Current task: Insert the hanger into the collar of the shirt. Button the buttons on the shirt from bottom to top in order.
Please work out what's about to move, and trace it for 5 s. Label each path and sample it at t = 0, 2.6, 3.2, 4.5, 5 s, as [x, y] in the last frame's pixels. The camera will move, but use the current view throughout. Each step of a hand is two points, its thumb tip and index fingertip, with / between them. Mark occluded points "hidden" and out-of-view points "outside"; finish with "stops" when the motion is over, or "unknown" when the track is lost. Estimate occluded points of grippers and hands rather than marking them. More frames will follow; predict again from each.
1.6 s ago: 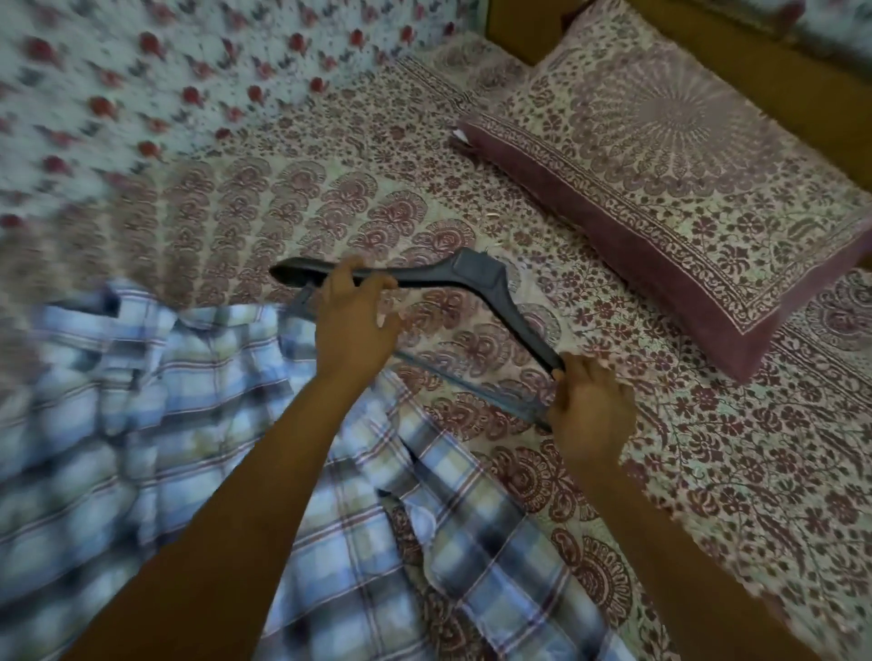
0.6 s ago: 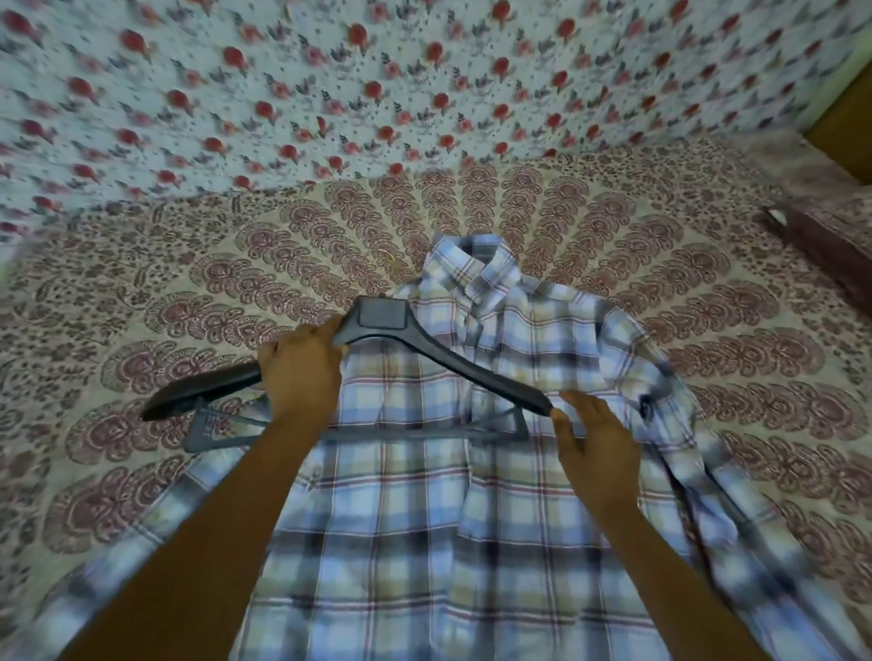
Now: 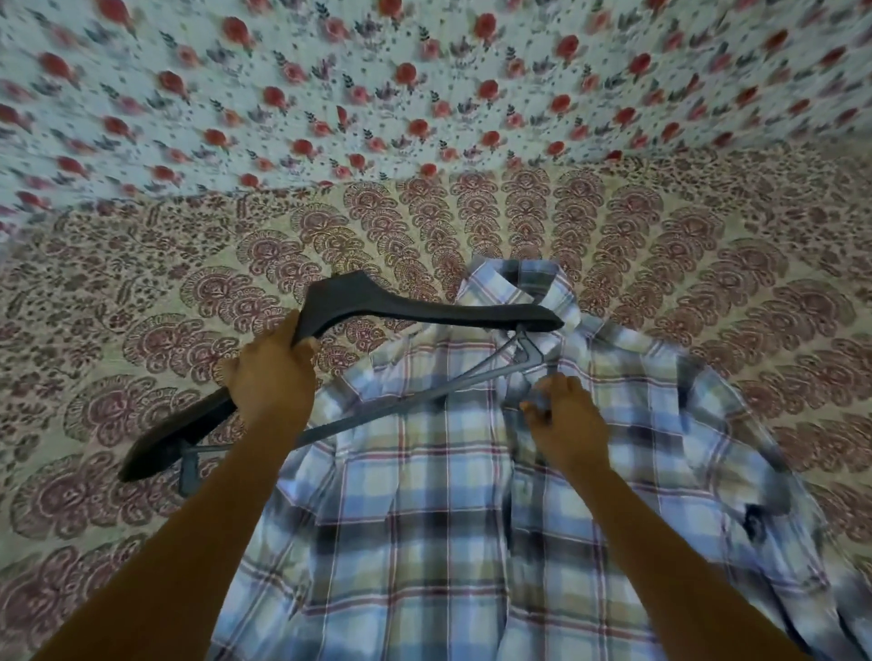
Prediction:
black plastic hanger: [343, 300] [586, 296] [548, 276] [541, 305] hidden
blue plaid shirt: [497, 545] [535, 643] [531, 590] [512, 598] [502, 504]
left hand: [300, 334]/[293, 312] [406, 294]/[406, 309] [517, 326]/[515, 316] [496, 430]/[494, 443] outside
right hand: [527, 401]/[544, 382] [658, 347]/[666, 337] [612, 328]/[624, 309] [574, 420]/[575, 417] outside

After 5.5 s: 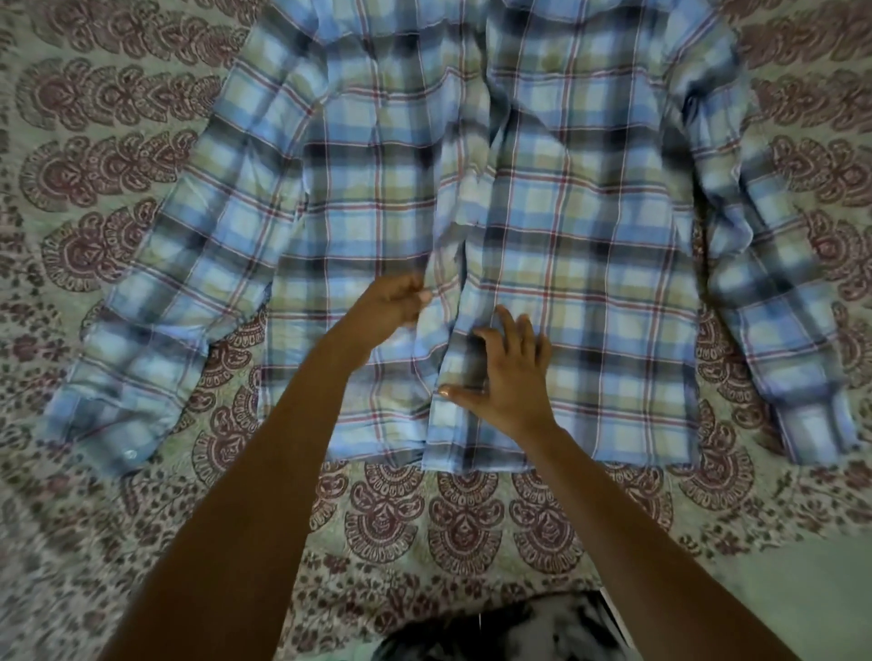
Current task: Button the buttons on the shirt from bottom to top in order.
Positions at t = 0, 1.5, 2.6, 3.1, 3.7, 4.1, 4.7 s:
blue plaid shirt: [484, 191] [472, 216] [477, 212] [479, 231] [476, 243] stops
left hand: [427, 299]/[434, 301] [457, 401]/[439, 390] [434, 449]/[448, 419] [436, 485]/[448, 452] [453, 467]/[462, 446] [437, 405]/[451, 397] [441, 404]/[445, 402]
right hand: [440, 390]/[474, 335] [482, 500]/[490, 461] [492, 477]/[498, 440] [489, 472]/[491, 464] [474, 480]/[482, 480] [462, 427]/[485, 399] [494, 417]/[488, 411]

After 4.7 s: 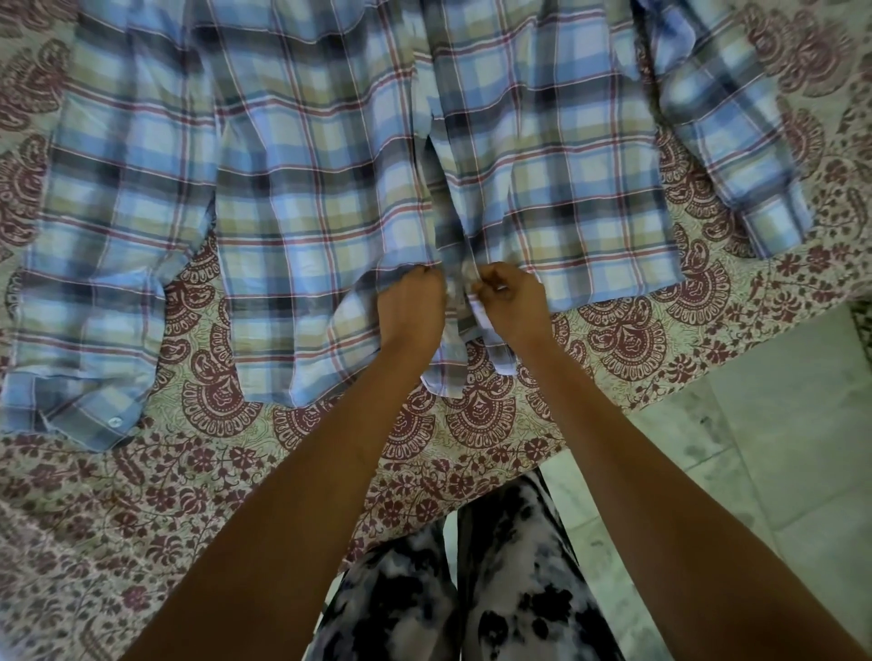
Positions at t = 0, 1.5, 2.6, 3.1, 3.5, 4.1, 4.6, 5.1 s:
left hand: [427, 286]/[431, 286] [458, 278]/[460, 277] [453, 273]/[452, 278] [445, 268]/[448, 271] [426, 271]/[432, 261] [414, 211]/[422, 206] [414, 239]/[420, 229] [427, 191]/[432, 195]
right hand: [483, 286]/[475, 283] [463, 279]/[466, 277] [468, 274]/[467, 287] [465, 285]/[458, 283] [462, 279]/[465, 287] [430, 230]/[449, 197] [469, 207]/[464, 216] [459, 208]/[459, 213]

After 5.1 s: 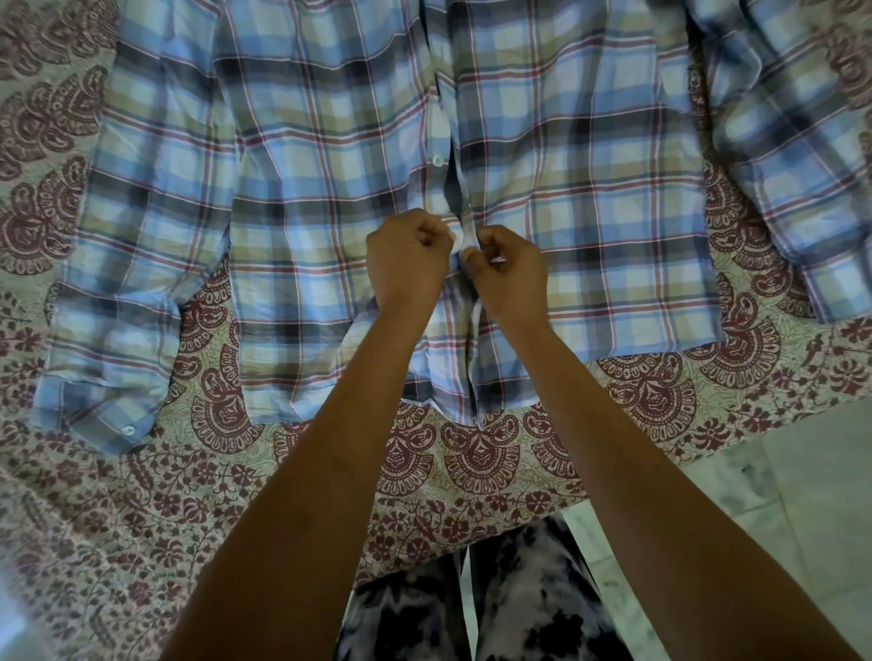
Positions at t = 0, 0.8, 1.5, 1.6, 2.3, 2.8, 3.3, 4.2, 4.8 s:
blue plaid shirt: [450, 129] [448, 129] [450, 129] [447, 130] [444, 134] [434, 146] [444, 139] [444, 112] [460, 116]
left hand: [437, 230]/[443, 234] [442, 237]/[449, 239] [458, 239]/[460, 239] [453, 242]/[456, 243] [437, 249]/[449, 244] [436, 250]/[444, 248] [439, 305]/[424, 296] [405, 196]/[423, 194] [444, 167]/[444, 155]
right hand: [471, 248]/[469, 256] [475, 245]/[456, 247] [467, 242]/[470, 245] [462, 245]/[466, 247] [462, 241]/[463, 245] [464, 241]/[454, 256] [471, 321]/[499, 284] [453, 217]/[464, 206] [476, 178]/[481, 193]

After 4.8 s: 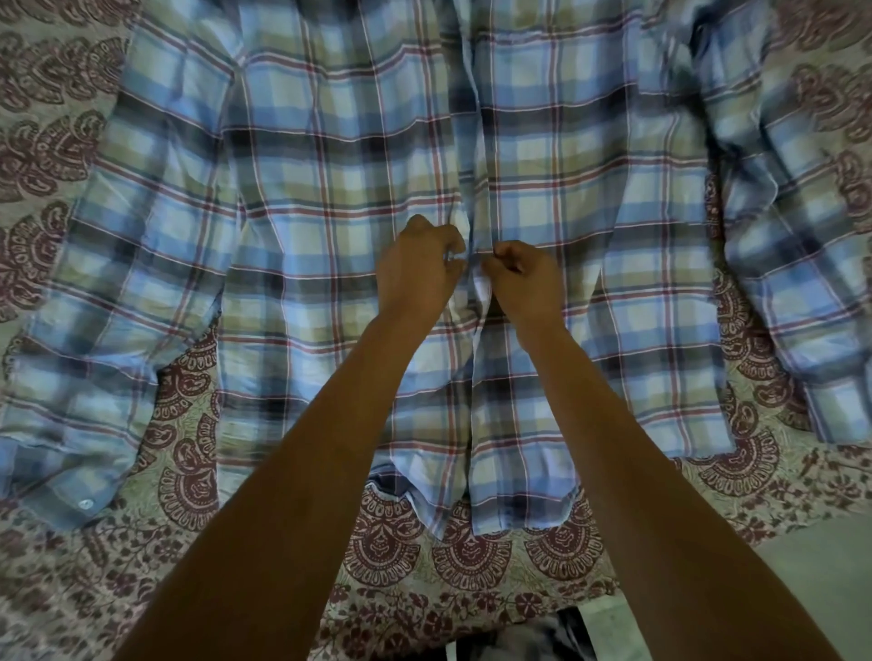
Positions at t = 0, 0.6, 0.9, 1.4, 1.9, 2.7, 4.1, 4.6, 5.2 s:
blue plaid shirt: [477, 204] [479, 212] [483, 216] [474, 218] [469, 223] [467, 220] [470, 215] stops
left hand: [457, 253]/[457, 238] [455, 254]/[469, 254] [458, 255]/[473, 258] [456, 258]/[472, 250] [471, 250]/[469, 254] [449, 250]/[451, 253] [437, 167]/[443, 155] [421, 156]/[427, 162] [450, 157]/[461, 161]
right hand: [488, 266]/[491, 280] [478, 262]/[477, 260] [495, 255]/[481, 252] [479, 256]/[478, 255] [473, 257]/[474, 260] [475, 256]/[474, 265] [481, 180]/[476, 184] [477, 178]/[472, 163] [489, 160]/[468, 166]

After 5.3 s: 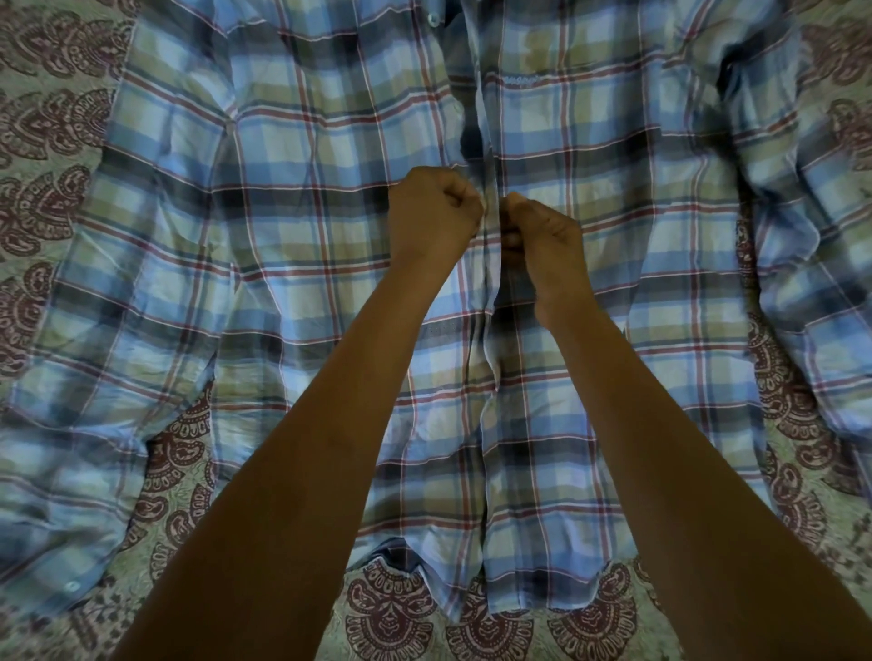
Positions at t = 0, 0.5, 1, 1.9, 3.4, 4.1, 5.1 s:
left hand: [467, 207]/[476, 213] [483, 200]/[481, 205] [465, 197]/[472, 196] [439, 181]/[453, 162] [430, 107]/[448, 106] [451, 97]/[461, 100] [476, 113]/[489, 106]
right hand: [507, 205]/[489, 214] [475, 218]/[480, 220] [484, 205]/[483, 213] [492, 196]/[499, 198] [485, 122]/[481, 120] [486, 124]/[478, 121] [511, 108]/[498, 108]

